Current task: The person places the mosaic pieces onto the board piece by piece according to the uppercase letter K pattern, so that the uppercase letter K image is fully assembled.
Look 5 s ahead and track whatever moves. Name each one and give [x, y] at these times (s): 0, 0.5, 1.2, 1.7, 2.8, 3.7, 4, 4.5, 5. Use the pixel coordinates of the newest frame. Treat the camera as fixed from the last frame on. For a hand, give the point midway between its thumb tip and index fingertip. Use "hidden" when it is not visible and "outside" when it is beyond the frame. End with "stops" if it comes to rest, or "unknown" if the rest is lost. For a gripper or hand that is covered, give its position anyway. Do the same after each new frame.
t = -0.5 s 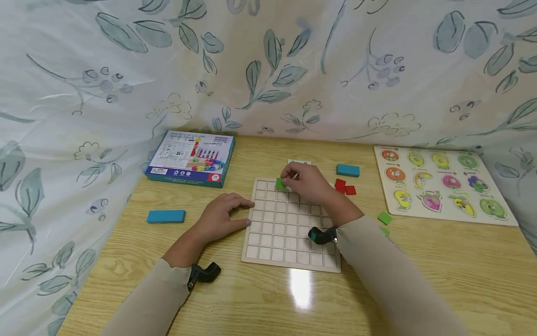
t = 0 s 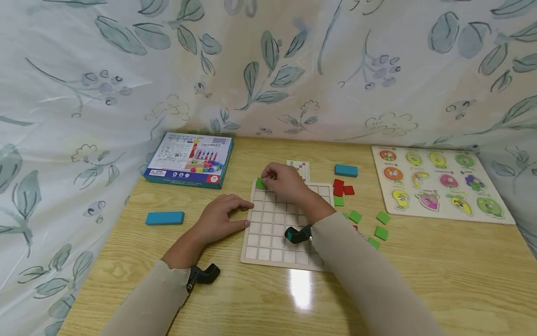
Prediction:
green square mosaic tile: [261, 184] [259, 185] [259, 186] [260, 186] [271, 186] stops
right hand: [264, 179] [262, 182] [262, 185] [262, 187] [275, 183] [272, 190] [274, 188] [289, 188] [317, 196]

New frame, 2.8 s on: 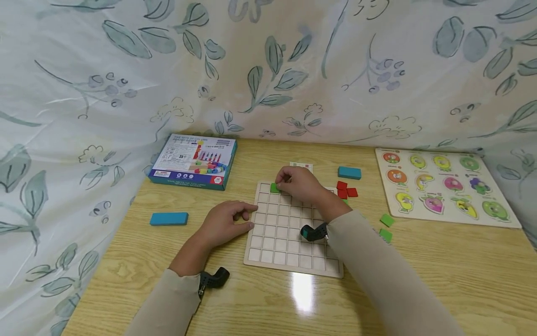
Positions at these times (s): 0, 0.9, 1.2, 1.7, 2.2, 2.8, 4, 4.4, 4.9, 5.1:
green square mosaic tile: [359, 219] [359, 219] [359, 219] [359, 219] [359, 219] [359, 219] [359, 218] [358, 215] [344, 208] [334, 207]
right hand: [278, 185] [275, 191] [277, 189] [292, 190] [321, 198] [357, 208] [362, 216] [365, 209] [348, 204] [339, 203]

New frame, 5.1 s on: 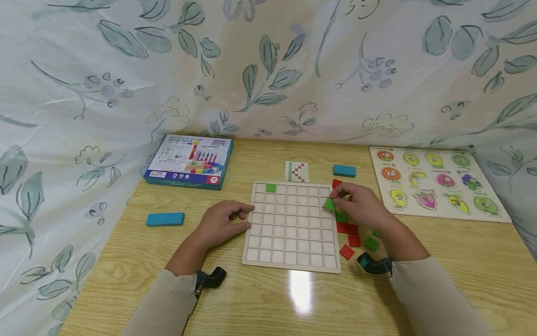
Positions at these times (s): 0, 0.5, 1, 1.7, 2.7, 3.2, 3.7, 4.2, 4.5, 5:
green square mosaic tile: [330, 204] [312, 201] [289, 195] [271, 195] stops
right hand: [335, 200] [316, 196] [293, 191] [273, 191] [271, 198] [270, 198] [276, 199] [295, 206] [311, 208] [335, 209]

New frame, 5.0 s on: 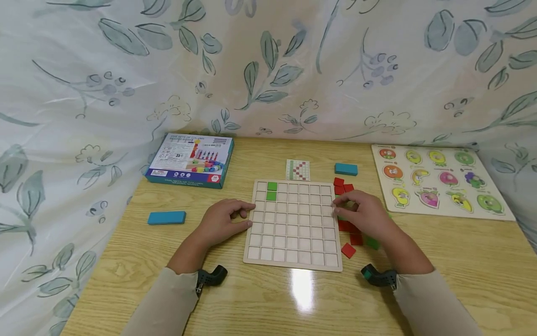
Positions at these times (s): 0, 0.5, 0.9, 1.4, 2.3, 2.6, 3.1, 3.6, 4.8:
green square mosaic tile: hidden [341, 214] [341, 214] [341, 213] [327, 207] [313, 205] [294, 204] [277, 204] [270, 205]
right hand: [336, 208] [343, 213] [343, 214] [345, 211] [330, 203] [316, 201] [296, 199] [279, 200] [270, 205]

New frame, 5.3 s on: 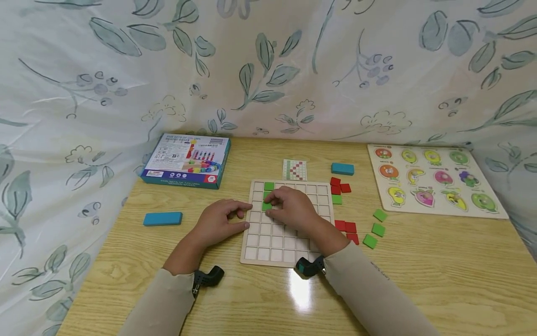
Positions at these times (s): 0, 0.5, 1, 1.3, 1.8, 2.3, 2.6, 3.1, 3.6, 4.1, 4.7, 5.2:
green square mosaic tile: [336, 199] [336, 199] [336, 199] [336, 199] [336, 199] [336, 199] [337, 200] [337, 202] [339, 202] [331, 201] [308, 205] [287, 210]
right hand: [267, 209] [272, 207] [300, 201] [321, 197] [338, 195] [340, 201] [340, 201] [342, 201] [345, 199] [336, 197] [312, 201] [291, 207]

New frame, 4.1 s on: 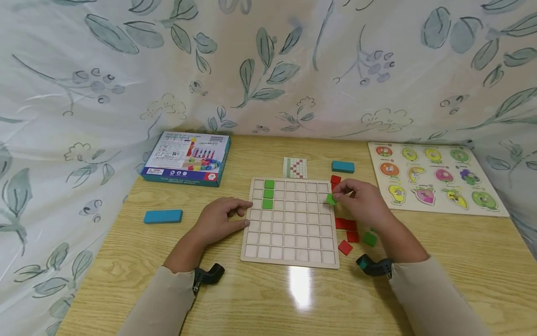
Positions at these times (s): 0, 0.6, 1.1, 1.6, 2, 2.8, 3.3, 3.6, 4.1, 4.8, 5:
green square mosaic tile: [331, 200] [308, 204] [287, 209] [272, 212] [267, 214] stops
right hand: [336, 195] [312, 200] [291, 206] [275, 209] [268, 212] [267, 218] [268, 217] [270, 217] [283, 222] [309, 237] [320, 241]

